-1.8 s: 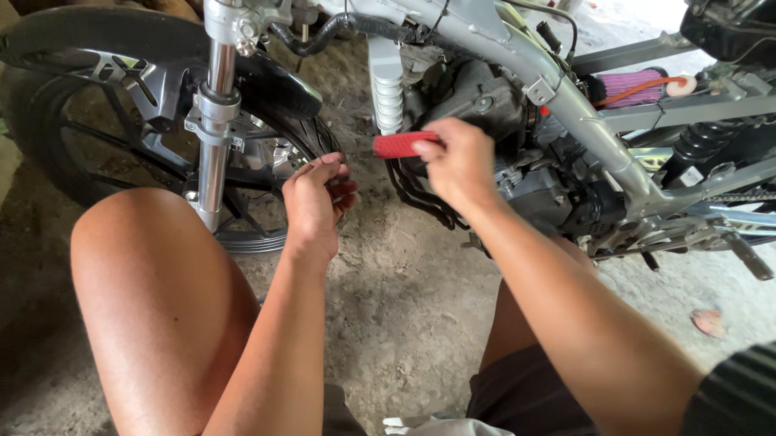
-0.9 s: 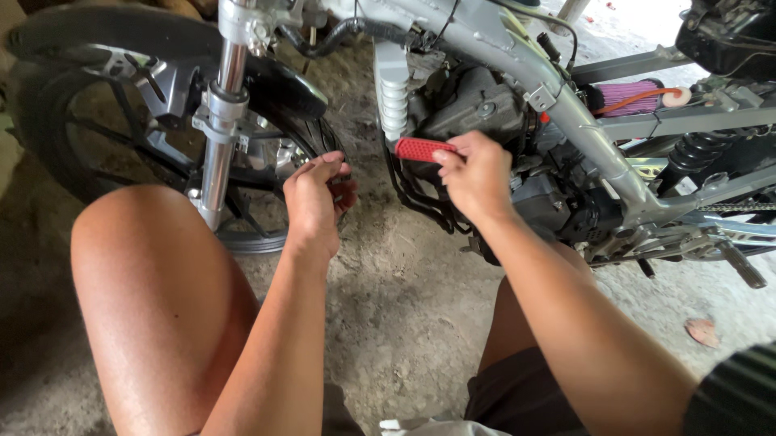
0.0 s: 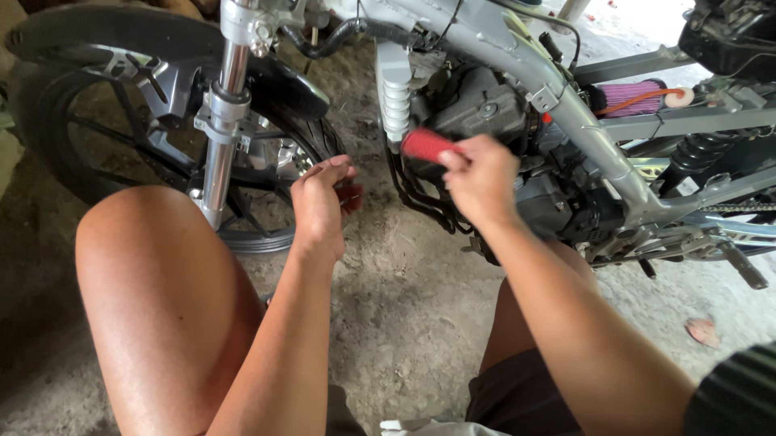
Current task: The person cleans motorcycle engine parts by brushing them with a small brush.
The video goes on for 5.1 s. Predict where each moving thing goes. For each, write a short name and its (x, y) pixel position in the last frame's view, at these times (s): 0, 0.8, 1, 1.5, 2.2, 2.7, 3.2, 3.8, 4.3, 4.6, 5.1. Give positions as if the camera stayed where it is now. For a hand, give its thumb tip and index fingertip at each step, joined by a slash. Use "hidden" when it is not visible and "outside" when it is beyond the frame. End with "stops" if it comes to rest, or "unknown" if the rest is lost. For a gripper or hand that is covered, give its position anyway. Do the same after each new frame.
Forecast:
small red scrub brush: (432, 148) (381, 151) (383, 132) (385, 135) (388, 141) (393, 135) (390, 132) (387, 128) (387, 131) (383, 123) (386, 132)
left hand: (336, 167)/(347, 160) (390, 151)/(380, 149) (392, 136)/(390, 137) (383, 116)/(401, 139) (388, 144)/(405, 165) (388, 130)/(400, 157) (376, 126)/(394, 144) (383, 131)/(401, 155) (386, 133)/(406, 148) (382, 123)/(398, 146) (386, 136)/(407, 159)
right hand: (443, 152)/(449, 152) (400, 202)/(407, 187) (427, 208)/(429, 197) (441, 208)/(442, 198) (450, 211)/(450, 201) (458, 211)/(458, 203) (458, 212)/(458, 200) (459, 213)/(456, 203) (449, 215)/(450, 202) (446, 216)/(445, 206) (450, 221)/(450, 206)

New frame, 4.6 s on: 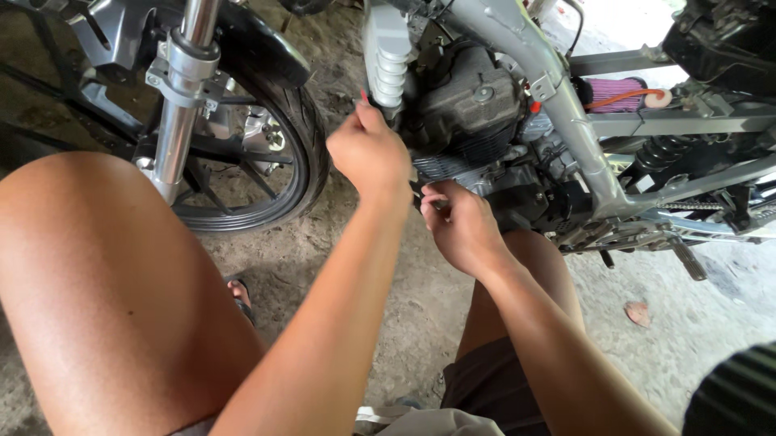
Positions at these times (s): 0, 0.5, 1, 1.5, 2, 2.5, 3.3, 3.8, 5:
small red scrub brush: (364, 98) (367, 108) (367, 102) (366, 96) (366, 111) (414, 141) (437, 131) (402, 165) (442, 194)
left hand: (363, 99)/(380, 126) (368, 113)/(390, 141) (365, 106)/(378, 121) (368, 106)/(380, 131) (352, 112)/(359, 115) (410, 144)/(408, 145) (425, 139)/(426, 127) (391, 133)/(387, 114) (431, 181)/(431, 188)
right hand: (428, 205)/(426, 194) (432, 210)/(432, 194) (435, 211)/(434, 198) (433, 211)/(432, 203) (440, 213)/(435, 195) (447, 221)/(447, 208) (441, 129)/(428, 124) (411, 154)/(402, 151) (436, 209)/(457, 171)

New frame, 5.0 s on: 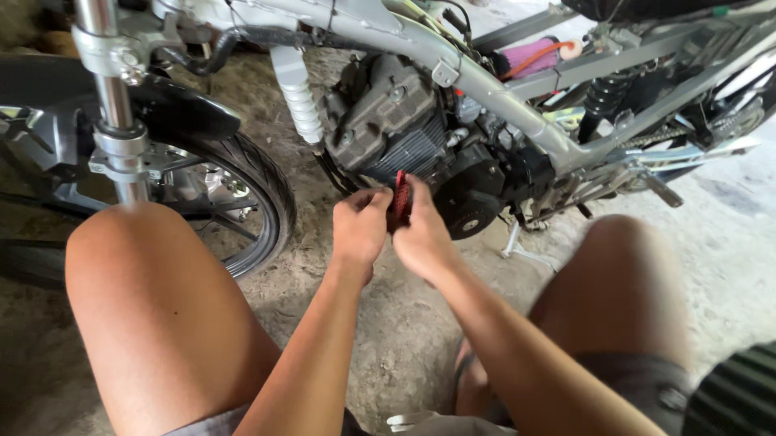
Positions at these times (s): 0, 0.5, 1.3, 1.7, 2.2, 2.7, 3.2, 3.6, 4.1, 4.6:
small red scrub brush: (400, 199) (481, 97) (476, 123) (470, 127) (468, 115) (464, 108) (466, 109) (467, 114) (469, 132) (464, 114)
left hand: (385, 190)/(390, 196) (397, 165)/(396, 166) (409, 103)/(405, 89) (401, 93)/(396, 85) (404, 93)/(395, 85) (402, 92)/(393, 83) (403, 94)/(394, 86) (402, 96)/(393, 88) stops
right hand: (397, 214)/(408, 173) (473, 114)/(480, 91) (472, 139)/(478, 111) (465, 142)/(472, 114) (463, 138)/(473, 113) (461, 127)/(470, 104) (464, 130)/(472, 103) (470, 142)/(476, 112) (471, 166)/(477, 131) (466, 143)/(469, 117)

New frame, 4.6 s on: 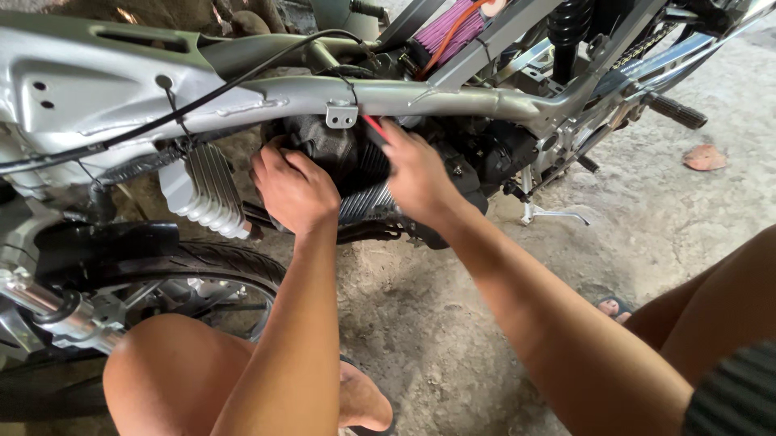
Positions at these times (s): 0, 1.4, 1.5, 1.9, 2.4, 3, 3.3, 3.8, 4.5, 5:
small red scrub brush: (377, 130) (391, 141) (385, 135) (391, 137) (408, 185) (444, 211) (457, 173) (412, 212) (427, 165) (438, 160)
left hand: (289, 151)/(284, 145) (284, 151)/(279, 142) (282, 150)/(279, 142) (283, 150)/(280, 140) (300, 186)/(280, 151) (413, 225)/(411, 263) (396, 243)/(408, 260) (363, 267)/(379, 273) (364, 271)/(377, 275) (371, 267)/(385, 274)
right hand: (393, 160)/(385, 129) (416, 181)/(401, 134) (412, 177)/(397, 129) (420, 171)/(405, 132) (422, 204)/(407, 181) (476, 229)/(453, 197) (475, 194)/(460, 158) (413, 204)/(431, 195) (434, 174)/(430, 155) (438, 180)/(444, 179)

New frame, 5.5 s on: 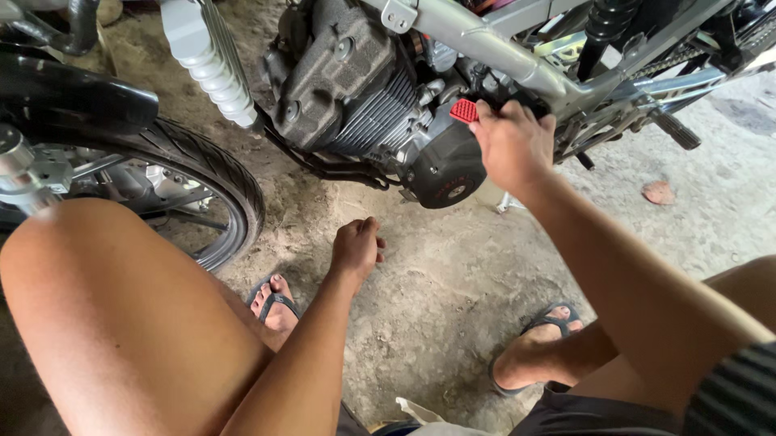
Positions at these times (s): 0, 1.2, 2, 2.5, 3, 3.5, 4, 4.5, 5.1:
small red scrub brush: (468, 113) (404, 196) (513, 179) (497, 179) (486, 171) (476, 187) (488, 169) (483, 177) (483, 168)
left hand: (371, 219)/(381, 229) (388, 199)/(407, 215) (483, 197)/(466, 192) (432, 218)/(432, 227) (431, 219)/(431, 227) (429, 203)/(428, 205) (444, 152)/(431, 128) (454, 153)/(430, 131) (452, 159)/(430, 132)
right hand: (471, 125)/(475, 102) (428, 201)/(420, 181) (500, 183)/(519, 170) (494, 182)/(497, 177) (480, 181)/(486, 160) (475, 189)/(492, 162) (479, 180)/(496, 159) (481, 175)/(481, 167) (471, 179)/(491, 152)

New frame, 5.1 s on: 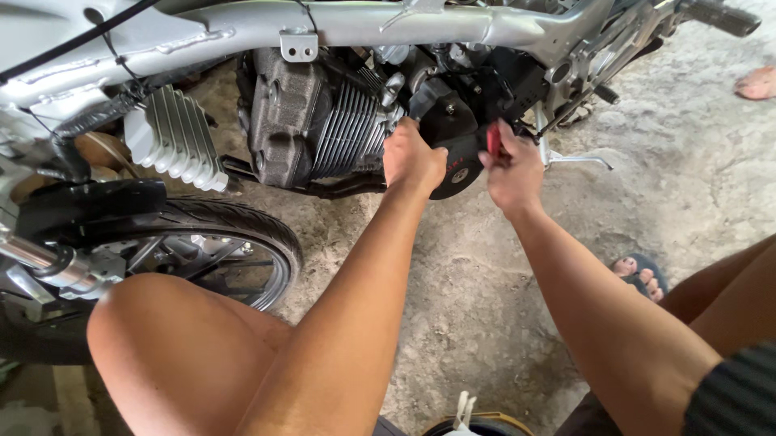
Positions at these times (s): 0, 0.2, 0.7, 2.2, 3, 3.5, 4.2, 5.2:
small red scrub brush: (493, 143) (492, 141) (471, 121) (484, 137) (505, 136) (508, 152) (491, 178) (498, 178)
right hand: (484, 159)/(498, 123) (482, 158)/(497, 124) (470, 148)/(481, 108) (471, 151)/(488, 119) (493, 151)/(508, 134) (493, 159)/(511, 142) (474, 179)/(498, 167) (485, 177)/(503, 170)

